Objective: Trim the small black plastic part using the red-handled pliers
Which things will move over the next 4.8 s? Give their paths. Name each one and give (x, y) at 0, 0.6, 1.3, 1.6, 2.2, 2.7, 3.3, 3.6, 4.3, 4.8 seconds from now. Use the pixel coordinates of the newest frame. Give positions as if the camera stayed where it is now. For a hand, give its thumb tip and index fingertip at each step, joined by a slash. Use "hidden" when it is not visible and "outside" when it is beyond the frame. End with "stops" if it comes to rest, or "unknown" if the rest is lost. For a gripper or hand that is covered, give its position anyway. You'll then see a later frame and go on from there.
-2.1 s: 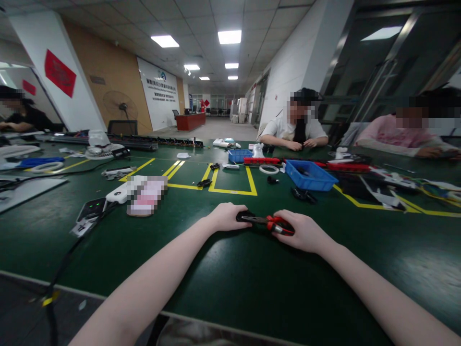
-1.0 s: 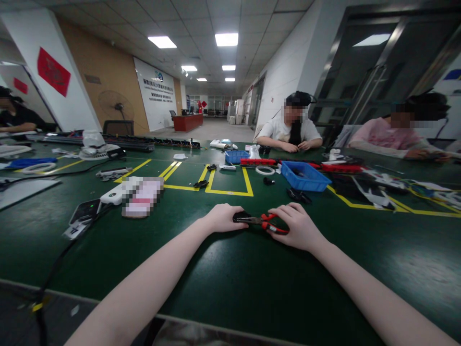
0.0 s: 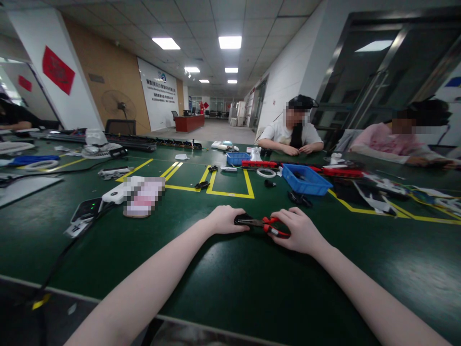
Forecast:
red-handled pliers: (267, 225) (268, 224) (266, 225) (269, 223) (272, 221) stops
small black plastic part: (243, 220) (243, 219) (243, 219) (243, 219) (244, 222) (245, 223) (253, 224) (255, 227) stops
left hand: (249, 229)/(246, 219) (249, 229)/(244, 221) (249, 229)/(247, 219) (249, 229)/(244, 219) (250, 231)/(252, 214) (241, 226)/(241, 220) (248, 221)/(247, 224) (249, 226)/(254, 225) (249, 227)/(250, 228) (246, 225)/(248, 226)
right hand: (272, 232)/(270, 219) (273, 231)/(272, 218) (271, 232)/(269, 218) (275, 230)/(272, 215) (278, 228)/(275, 213) (276, 225)/(278, 213) (274, 225)/(274, 215) stops

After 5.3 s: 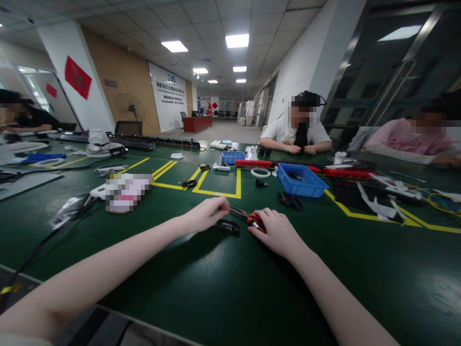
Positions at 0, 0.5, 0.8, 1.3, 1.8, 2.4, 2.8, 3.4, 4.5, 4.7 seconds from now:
left hand: (227, 212)/(228, 213) (225, 227)/(229, 226) (224, 227)/(229, 227) (225, 225)/(228, 225) (225, 225)/(229, 225) (227, 225)/(228, 225) (226, 227)/(229, 226) (225, 226)/(228, 227) (222, 225)/(223, 223) (222, 225)/(223, 223)
right hand: (250, 226)/(253, 216) (242, 224)/(242, 210) (235, 232)/(232, 219) (233, 234)/(227, 221) (233, 234)/(227, 222) (233, 233)/(228, 220) (232, 231)/(228, 221) (233, 231)/(228, 221) (250, 225)/(249, 211) (251, 226)/(250, 212)

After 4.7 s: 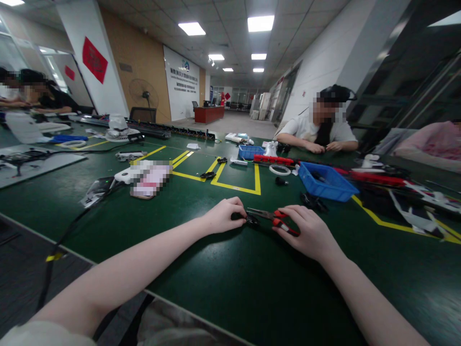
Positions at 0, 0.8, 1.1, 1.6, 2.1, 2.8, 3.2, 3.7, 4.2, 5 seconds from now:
left hand: (245, 221)/(247, 220) (243, 221)/(244, 218) (243, 220)/(244, 218) (243, 219)/(245, 217) (243, 217)/(249, 213) (243, 217)/(248, 213) (243, 217)/(251, 212) (243, 218)/(248, 213) (244, 225)/(244, 211) (244, 227)/(256, 213)

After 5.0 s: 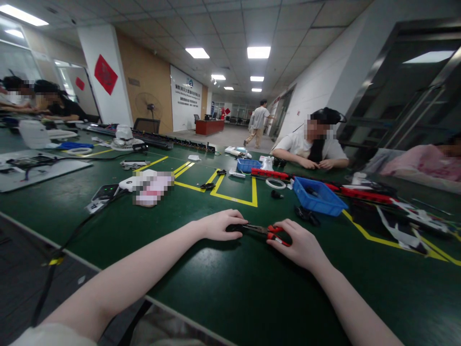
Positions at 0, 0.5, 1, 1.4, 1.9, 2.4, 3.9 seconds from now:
left hand: (241, 236)/(252, 224) (243, 235)/(251, 222) (243, 237)/(248, 228) (242, 241)/(247, 230) (240, 239)/(244, 228) (238, 242)/(243, 232) (242, 245)/(248, 220)

